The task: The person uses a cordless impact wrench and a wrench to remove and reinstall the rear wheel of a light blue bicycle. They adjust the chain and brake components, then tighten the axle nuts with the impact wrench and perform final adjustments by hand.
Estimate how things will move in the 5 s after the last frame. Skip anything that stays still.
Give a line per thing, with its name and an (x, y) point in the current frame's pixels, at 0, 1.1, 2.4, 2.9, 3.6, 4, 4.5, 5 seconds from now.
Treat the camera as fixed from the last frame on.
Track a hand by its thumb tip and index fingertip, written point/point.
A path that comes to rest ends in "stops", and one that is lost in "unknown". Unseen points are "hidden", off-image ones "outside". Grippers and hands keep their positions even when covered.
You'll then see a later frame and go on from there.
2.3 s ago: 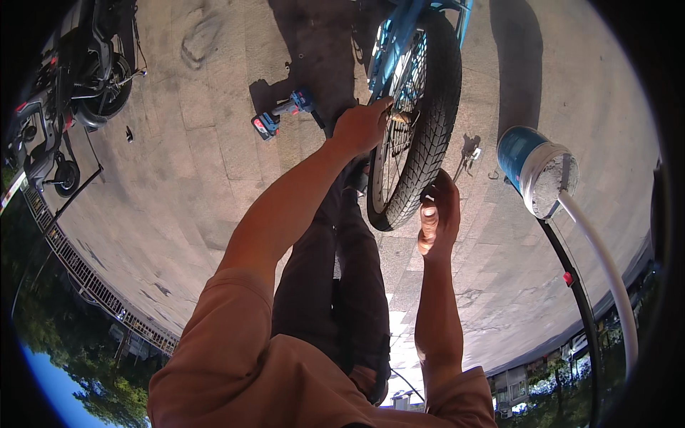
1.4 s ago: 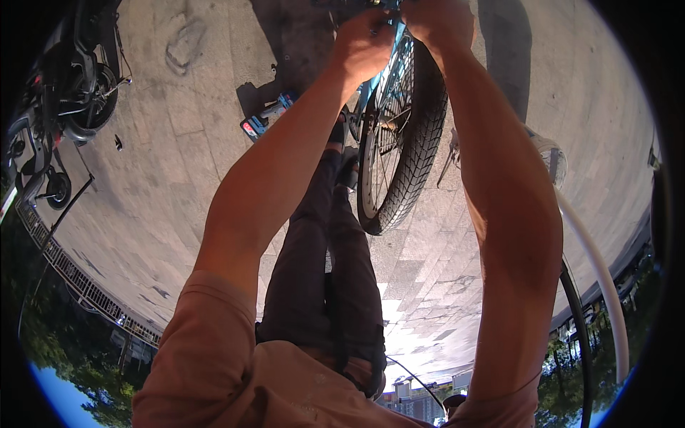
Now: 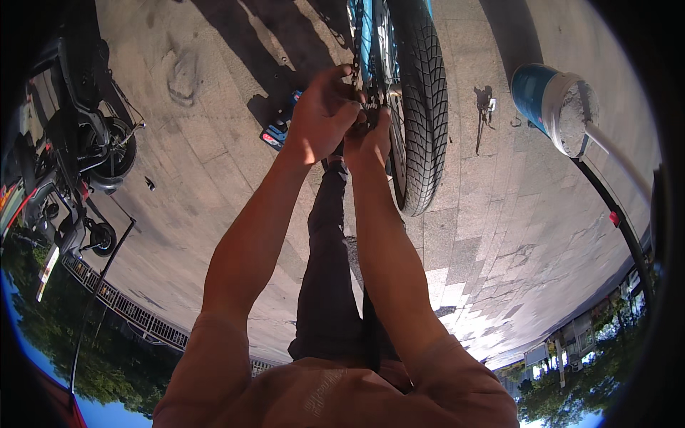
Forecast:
left hand: (354, 104)/(350, 70) (353, 71)/(349, 65) (312, 245)/(283, 238) (357, 239)/(332, 228) (371, 243)/(357, 232) (354, 241)/(345, 230) (334, 246)/(329, 237) (328, 264)/(324, 256)
right hand: (384, 110)/(364, 108) (343, 182)/(339, 181) (431, 201)/(425, 201) (431, 193)/(426, 192) (418, 77)/(412, 70) (426, 75)/(416, 71) (424, 78)/(419, 71) (445, 85)/(435, 76)

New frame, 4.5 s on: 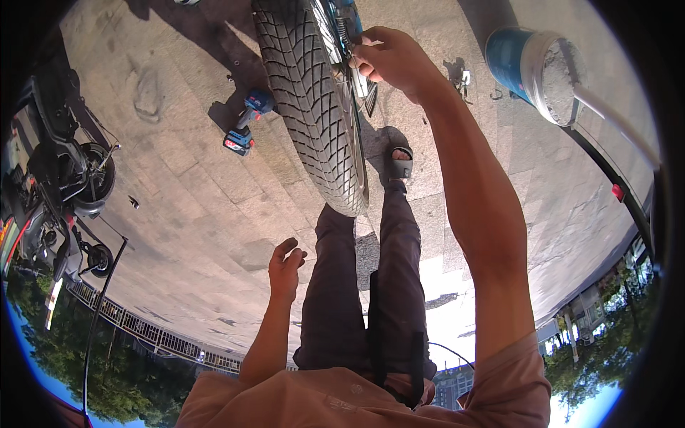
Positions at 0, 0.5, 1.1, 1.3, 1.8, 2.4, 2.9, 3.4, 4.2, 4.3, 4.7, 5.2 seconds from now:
left hand: (297, 251)/(293, 240) (295, 269)/(291, 261) (264, 300)/(253, 297) (225, 294)/(230, 290) (164, 293)/(169, 288) (160, 306)/(166, 305) (56, 244)/(59, 241) (21, 184)/(25, 182) unknown
right hand: (357, 53)/(355, 47) (388, 57)/(378, 49) (377, 217)/(381, 212) (313, 212)/(317, 202) (205, 163)/(209, 170) (84, 281)/(86, 279) (36, 230)/(37, 230) unknown

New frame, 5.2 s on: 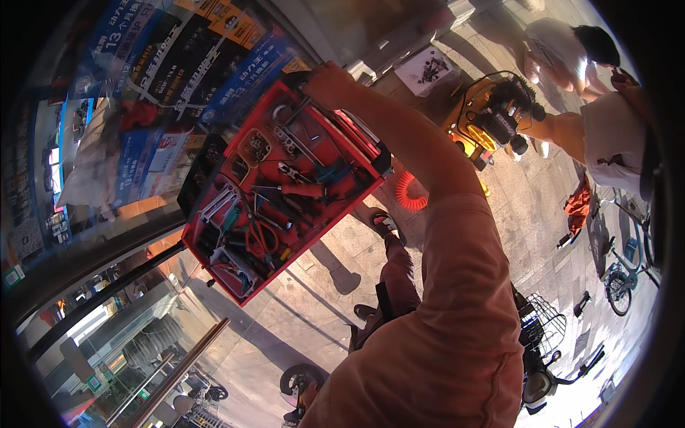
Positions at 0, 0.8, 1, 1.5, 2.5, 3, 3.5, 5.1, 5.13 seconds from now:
T-handle socket wrench: (326, 105) (263, 349) (300, 398) outside outside outside hidden (630, 282) (630, 282)
left hand: (308, 377)/(311, 380) (347, 380)/(349, 374) (357, 412)/(351, 407) outside outside (523, 423)/(525, 418) (568, 391)/(568, 387) (620, 318)/(616, 321) (620, 316)/(617, 320)
right hand: (318, 98)/(314, 93) (210, 337)/(208, 330) (272, 393)/(271, 392) (377, 420)/(381, 418) outside outside (506, 419)/(504, 419) (634, 279)/(633, 279) (635, 277)/(633, 277)

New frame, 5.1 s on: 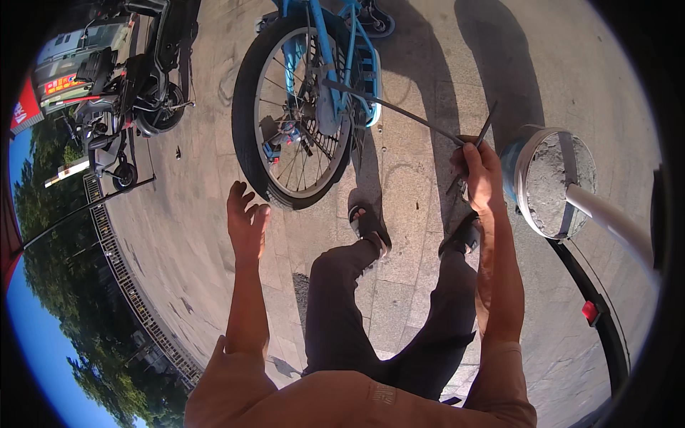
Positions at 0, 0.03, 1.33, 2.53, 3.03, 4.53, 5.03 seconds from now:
T-handle socket wrench: (412, 116) (408, 112) (398, 85) (393, 90) (391, 86) (402, 80) (395, 83)
left hand: (263, 205)/(237, 185) (268, 197)/(237, 176) (291, 188)/(261, 182) (317, 100)/(300, 79) stops
right hand: (466, 150)/(456, 144) (466, 140)/(456, 134) (462, 95)/(451, 91) (458, 98)/(445, 91) (452, 96)/(448, 86) (471, 97)/(474, 77) (485, 106)/(468, 87)

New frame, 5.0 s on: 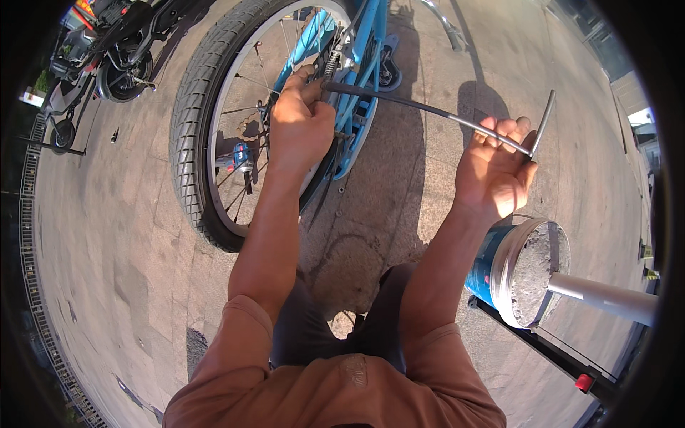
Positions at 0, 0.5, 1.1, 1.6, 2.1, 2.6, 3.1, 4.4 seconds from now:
T-handle socket wrench: (439, 112) (428, 110) (428, 112) (432, 107) (421, 124) (418, 125) (415, 124) (418, 132)
right hand: (540, 168)/(531, 141) (516, 148)/(515, 134) (514, 139)/(505, 133) (495, 133)/(488, 126) (470, 152)/(469, 143) (458, 149)/(459, 141) (452, 146)/(455, 138) (449, 156)/(454, 147)

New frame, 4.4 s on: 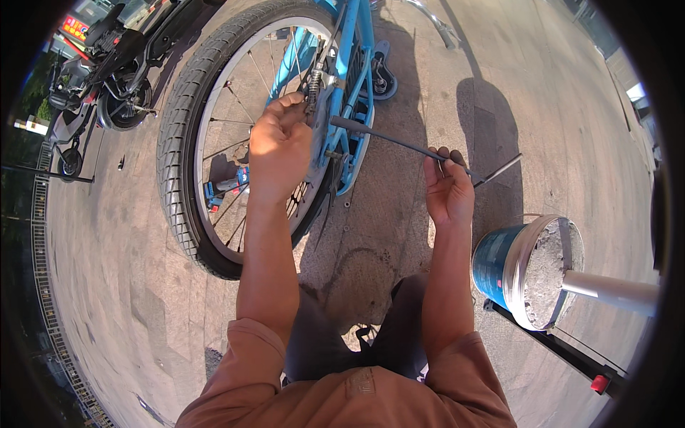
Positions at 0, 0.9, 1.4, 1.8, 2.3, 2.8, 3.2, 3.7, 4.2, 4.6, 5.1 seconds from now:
T-handle socket wrench: (409, 146) (449, 212) (442, 229) stops
left hand: (300, 126)/(300, 99) (296, 117)/(293, 95) (297, 125)/(295, 101) (300, 128)/(292, 98) (308, 126)/(300, 94) (312, 128)/(299, 97) (299, 127)/(296, 102) (305, 122)/(298, 110) (303, 119)/(296, 116) (298, 117)/(291, 111) (295, 109)/(286, 112)
right hand: (448, 163)/(453, 153) (461, 202)/(462, 199) (432, 167)/(428, 159) (322, 108)/(306, 91) (322, 109)/(318, 94) (320, 108)/(322, 101) (321, 102)/(319, 97) (323, 100)/(314, 96) (321, 96)/(306, 92) (314, 103)/(301, 94) (309, 100)/(306, 96)

